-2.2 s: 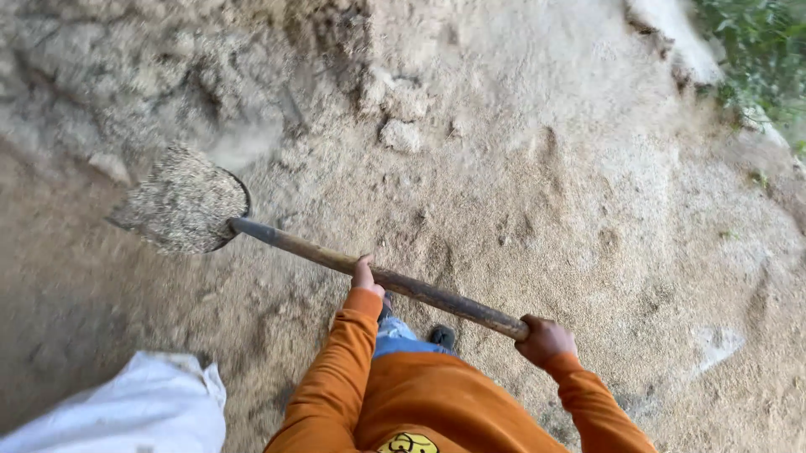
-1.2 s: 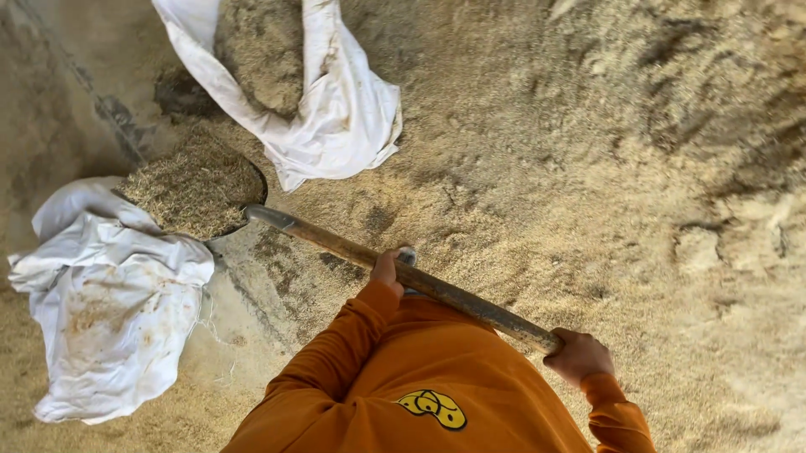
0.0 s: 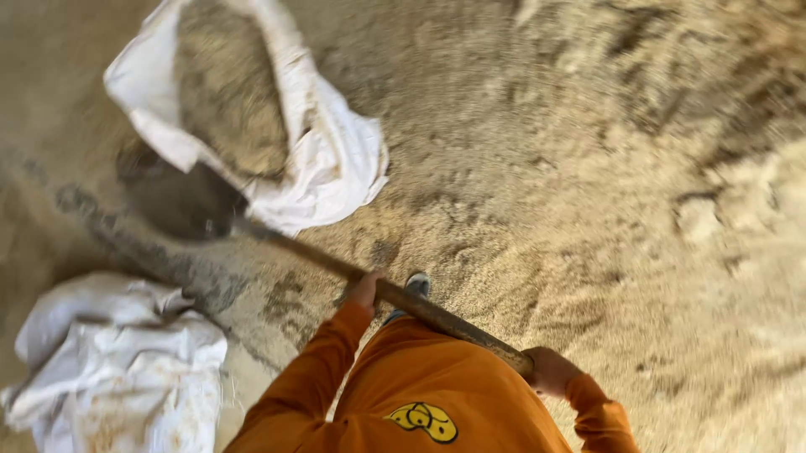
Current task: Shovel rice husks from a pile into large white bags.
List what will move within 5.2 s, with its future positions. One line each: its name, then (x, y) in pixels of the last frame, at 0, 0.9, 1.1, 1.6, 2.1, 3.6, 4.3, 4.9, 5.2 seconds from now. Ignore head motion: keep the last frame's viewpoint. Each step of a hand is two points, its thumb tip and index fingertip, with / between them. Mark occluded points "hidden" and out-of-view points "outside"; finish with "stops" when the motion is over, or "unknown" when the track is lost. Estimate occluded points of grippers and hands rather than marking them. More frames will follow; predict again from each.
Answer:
wooden-handled metal shovel: (315, 257) (502, 134) (590, 124) (627, 142) (623, 127) (633, 134) (507, 161) (362, 224) (307, 288)
left hand: (381, 270)/(385, 276) (515, 190)/(505, 187) (585, 190)/(574, 184) (587, 234)/(577, 235) (598, 216)/(588, 206) (619, 178)/(610, 181) (517, 223)/(512, 227) (433, 250)/(428, 262) (386, 278)/(390, 280)
right hand: (519, 383)/(517, 371) (529, 384)/(527, 369) (541, 318)/(537, 313) (556, 245)/(558, 243) (557, 235)/(561, 229) (587, 293)/(602, 292) (540, 356)/(553, 359) (547, 362)/(562, 349) (519, 341)/(524, 323)

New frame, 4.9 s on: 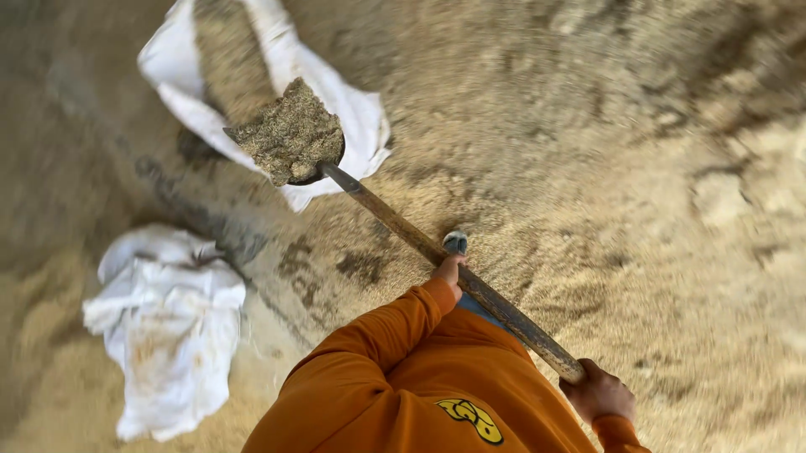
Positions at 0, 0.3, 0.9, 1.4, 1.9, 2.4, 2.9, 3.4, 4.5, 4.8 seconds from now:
wooden-handled metal shovel: (393, 221) (336, 277) (286, 274) (277, 160) (319, 276) (338, 303) (404, 235) (559, 80) (577, 69) (554, 122)
left hand: (459, 254)/(453, 265) (410, 275)/(414, 278) (358, 266)/(359, 273) (349, 189)/(333, 197) (367, 262)/(373, 270) (379, 282)/(385, 286) (441, 242)/(441, 249) (570, 127)/(568, 133) (565, 199)/(560, 195) (547, 257)/(540, 242)
right hand: (560, 377)/(577, 367) (533, 353)/(541, 337) (471, 333)/(481, 314) (441, 300)/(444, 305) (468, 296)/(481, 279) (480, 315)/(493, 290) (549, 352)/(569, 340) (550, 281)/(578, 276) (531, 212)/(549, 206) (510, 280)/(529, 264)

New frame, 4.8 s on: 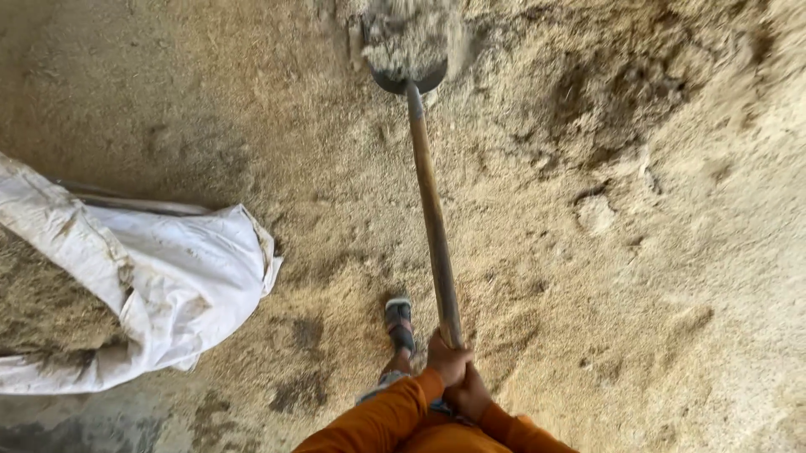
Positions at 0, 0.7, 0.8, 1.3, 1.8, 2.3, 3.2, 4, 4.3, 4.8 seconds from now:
wooden-handled metal shovel: (428, 195) (432, 134) (435, 140) (444, 226) (393, 251) (287, 387) (291, 449) (282, 387) (320, 437) outside
left hand: (470, 349)/(457, 332) (470, 284)/(461, 279) (471, 271)/(465, 267) (473, 260)/(459, 272) (430, 265)/(430, 273) (341, 358)/(346, 361) (341, 383)/(349, 383) (364, 354)/(363, 356) (353, 375)/(356, 380) outside
right hand: (443, 387)/(455, 351) (443, 297)/(450, 287) (449, 297)/(458, 276) (502, 414)/(506, 408) (520, 429)/(527, 423) (522, 414)/(526, 408) (537, 379)/(530, 356) (530, 406)/(534, 393) (527, 394)/(527, 376) outside

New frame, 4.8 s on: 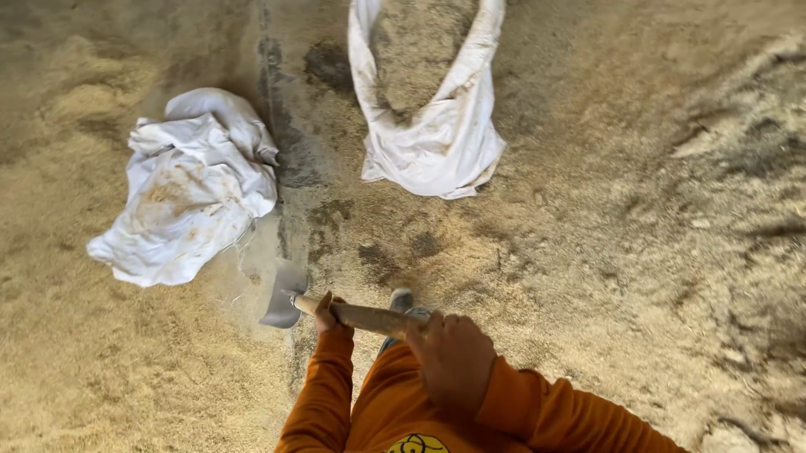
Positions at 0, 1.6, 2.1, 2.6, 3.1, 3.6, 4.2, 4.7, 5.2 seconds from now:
wooden-handled metal shovel: (343, 313) hidden hidden (181, 105) (189, 100) (189, 113) (188, 121) (198, 105) (207, 110)
large open white sack: (426, 91) (431, 73) (424, 60) (380, 76) (368, 60) (384, 70) (383, 58) (404, 66) (416, 61)
right hand: (423, 349)/(418, 333) (403, 155)/(409, 137) (377, 148)/(373, 144) (363, 151)/(376, 144) (357, 138)/(369, 139) (347, 116)/(366, 107) (327, 124)/(346, 123) (379, 154)/(391, 144) (456, 119)/(462, 124)

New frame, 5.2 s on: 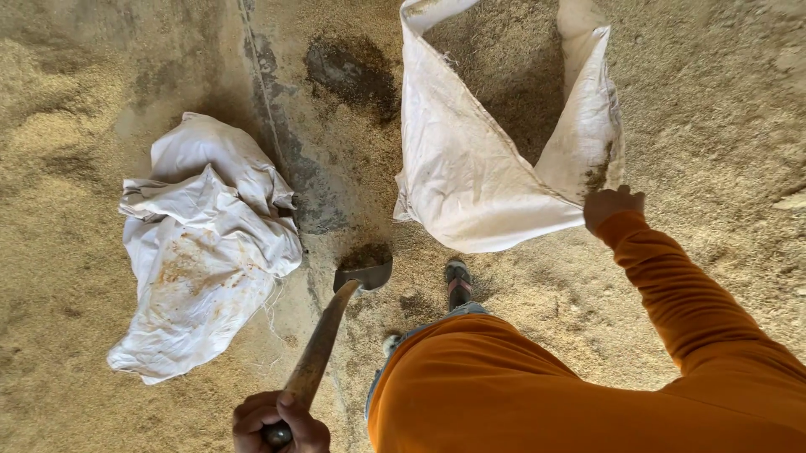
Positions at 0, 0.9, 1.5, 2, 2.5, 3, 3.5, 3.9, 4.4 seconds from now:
wooden-handled metal shovel: (321, 340) hidden hidden hidden (319, 392) (327, 443) outside (507, 425) (509, 416)
large open white sack: (506, 120) (517, 128) (568, 155) (527, 118) (528, 153) (599, 223) hidden hidden hidden
right hand: (586, 211)/(596, 217) (529, 217)/(558, 204) (475, 250)/(475, 243) (509, 248)/(514, 209) (525, 265)/(530, 257) (580, 339)/(579, 289) outside outside outside

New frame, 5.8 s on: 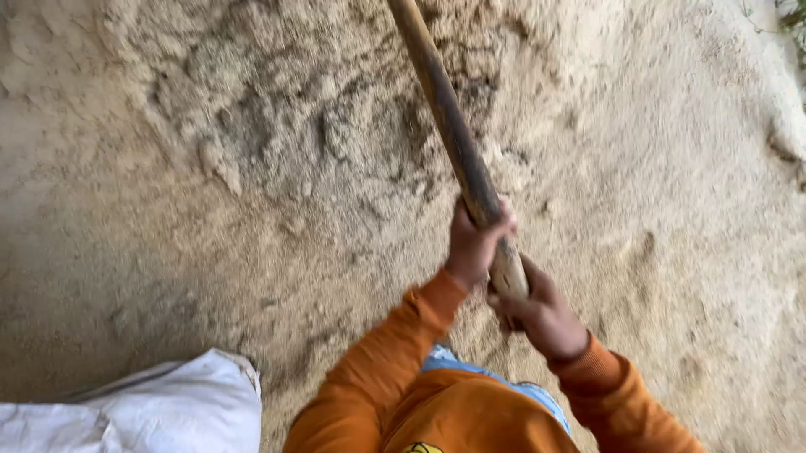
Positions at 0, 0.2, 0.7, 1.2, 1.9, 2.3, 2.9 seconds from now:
wooden-handled metal shovel: (435, 82) (403, 56) (371, 12) (373, 4) (379, 161) (308, 307) outside
left hand: (512, 220)/(493, 197) (489, 236)/(473, 196) (439, 126)/(436, 122) (444, 144)/(434, 135) (428, 176)/(427, 178) (365, 295)/(364, 298) outside
right hand: (492, 299)/(494, 277) (472, 337)/(468, 281) (419, 221)/(416, 179) (425, 225)/(428, 214) (547, 324)/(551, 327) (541, 373)/(541, 376) (542, 434)/(533, 414)

